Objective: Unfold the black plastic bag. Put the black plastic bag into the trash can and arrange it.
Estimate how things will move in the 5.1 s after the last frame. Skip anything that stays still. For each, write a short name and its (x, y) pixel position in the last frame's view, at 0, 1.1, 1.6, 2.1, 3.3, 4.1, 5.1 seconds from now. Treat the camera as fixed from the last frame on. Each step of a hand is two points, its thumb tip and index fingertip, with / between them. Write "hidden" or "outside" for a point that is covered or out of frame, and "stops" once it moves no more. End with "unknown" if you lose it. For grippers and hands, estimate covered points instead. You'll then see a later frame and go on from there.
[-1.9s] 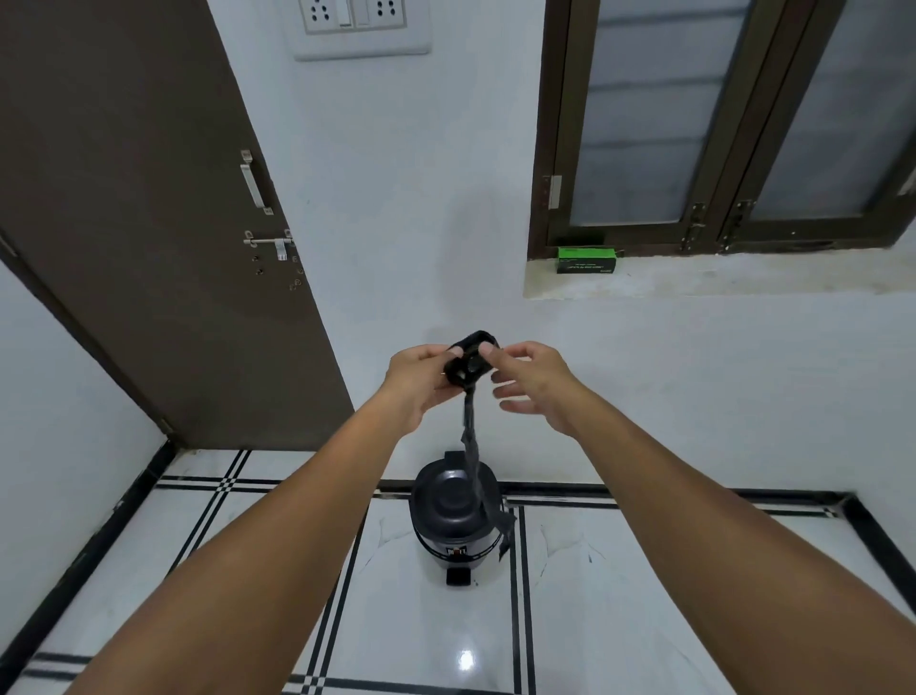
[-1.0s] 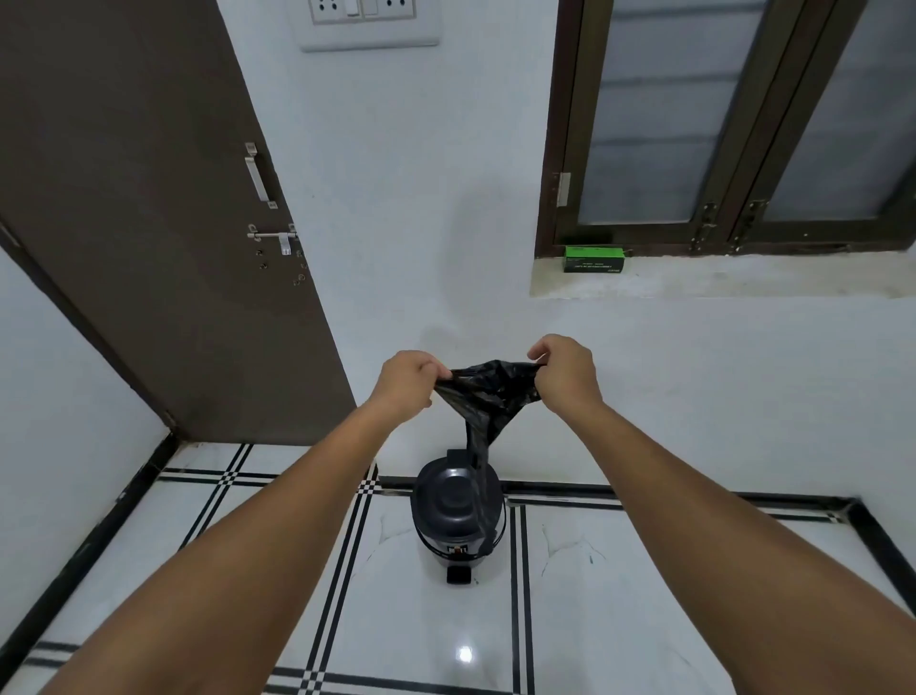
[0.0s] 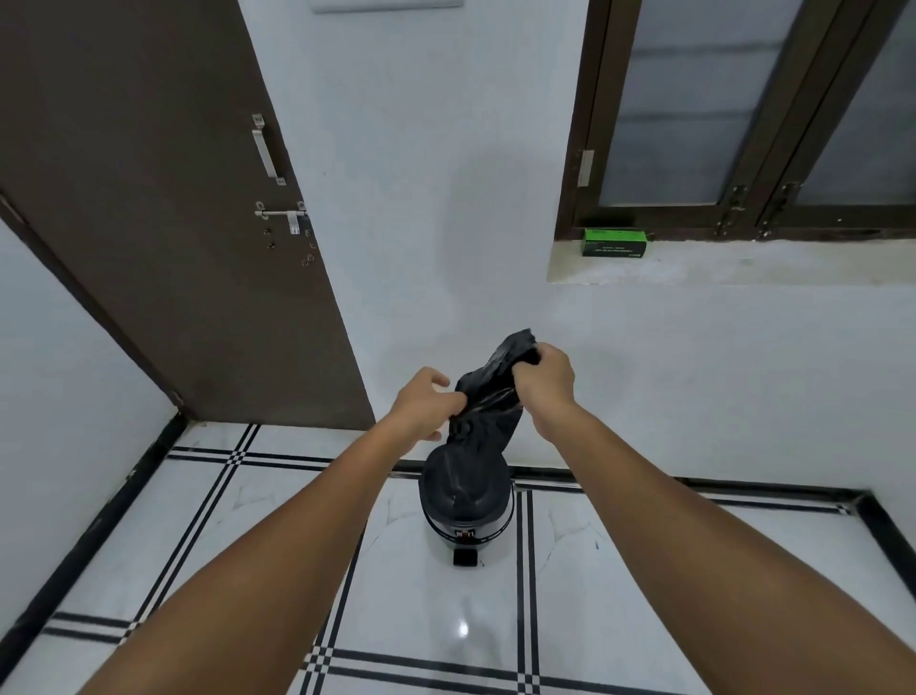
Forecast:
black plastic bag: (492, 394) (470, 397) (495, 374) (500, 387) (456, 383) (451, 417) (463, 476)
left hand: (460, 399)/(452, 386) (446, 373)/(443, 373) (477, 370)/(479, 391) (441, 378)/(455, 372) (402, 389)/(359, 359) (434, 426)/(446, 416) (449, 476)/(457, 475)
right hand: (527, 376)/(515, 369) (512, 388)/(515, 389) (500, 338)/(498, 354) (561, 361)/(562, 371) (495, 386)/(517, 379) (469, 404)/(467, 406) (482, 465)/(478, 468)

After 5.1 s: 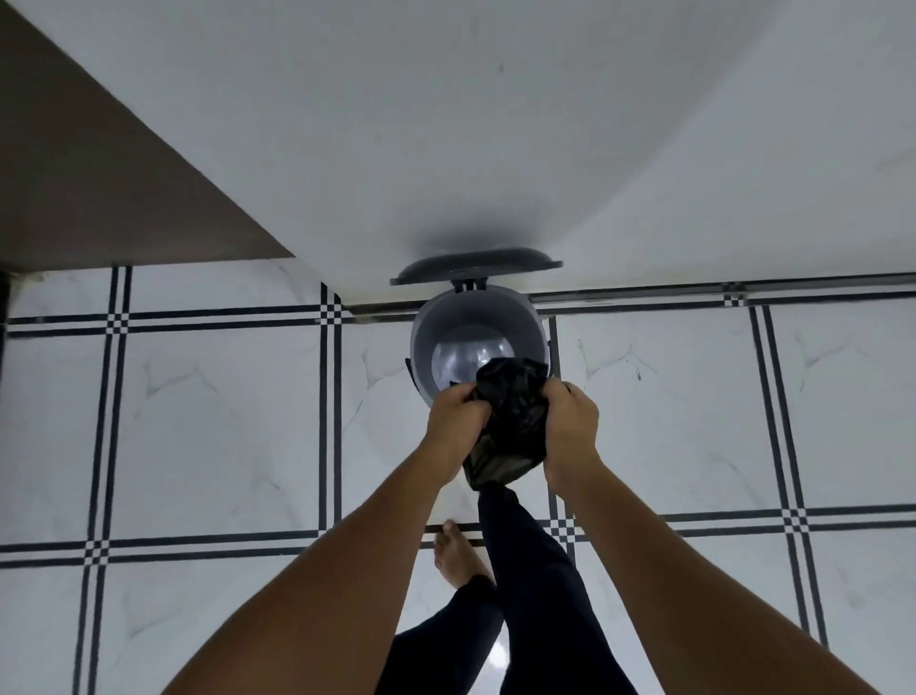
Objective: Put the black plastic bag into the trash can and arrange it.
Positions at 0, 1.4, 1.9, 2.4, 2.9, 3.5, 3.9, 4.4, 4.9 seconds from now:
black plastic bag: (507, 420) (472, 373) (477, 351) (476, 348) (477, 346) (473, 342) (472, 333) (471, 344) (474, 344)
left hand: (480, 423)/(494, 417) (400, 361)/(402, 344) (417, 320)/(416, 306) (392, 323)/(389, 316) (410, 314)/(421, 324) (482, 395)/(455, 351) (485, 349)/(490, 344) (496, 394)/(472, 347) (480, 356)/(476, 356)
right hand: (541, 394)/(535, 403) (564, 348)/(565, 335) (507, 299)/(502, 287) (550, 292)/(553, 287) (541, 298)/(536, 302) (496, 349)/(509, 318) (505, 334)/(510, 307) stops

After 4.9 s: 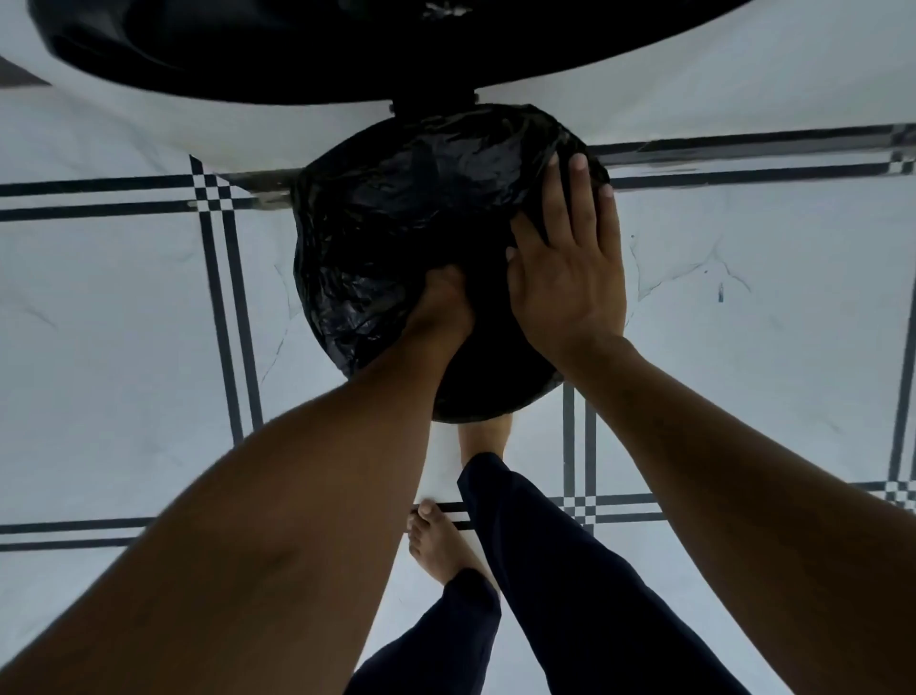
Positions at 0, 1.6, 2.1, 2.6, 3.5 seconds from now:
black plastic bag: (451, 255) (463, 267) (469, 267) (474, 266) (454, 259)
left hand: (464, 275)/(457, 272) (358, 376)/(342, 364) unknown
right hand: (516, 241)/(521, 185) (576, 311)/(604, 294) unknown

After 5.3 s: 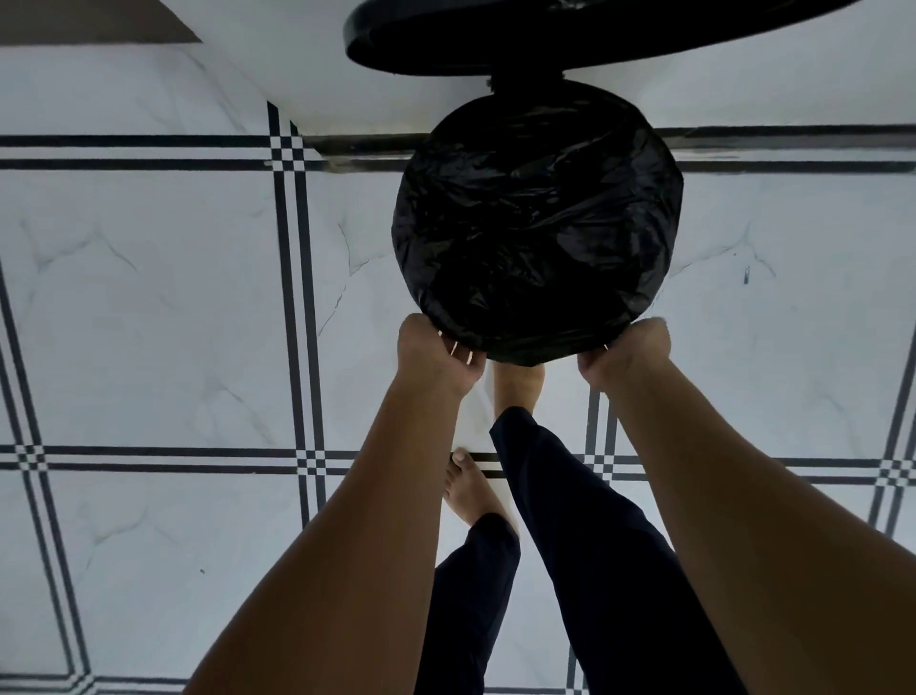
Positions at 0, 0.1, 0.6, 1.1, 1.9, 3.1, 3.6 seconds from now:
black plastic bag: (537, 224) (533, 215) (531, 216) (530, 223) (533, 214) (562, 335) hidden
round dark trash can lid: (587, 24) (587, 24) (587, 24) (587, 24) (587, 24) (565, 144) (526, 223)
left hand: (441, 324)/(452, 308) (432, 301)/(454, 284) (405, 212)/(412, 225) (400, 203)/(399, 219) (443, 124)/(434, 158) (525, 206)/(519, 157) (502, 287)/(492, 238)
right hand: (642, 322)/(612, 312) (638, 296)/(604, 288) (703, 181)/(673, 202) (689, 139)/(682, 153) (616, 125)/(623, 115) (655, 161)/(634, 140) (554, 281)/(568, 232)

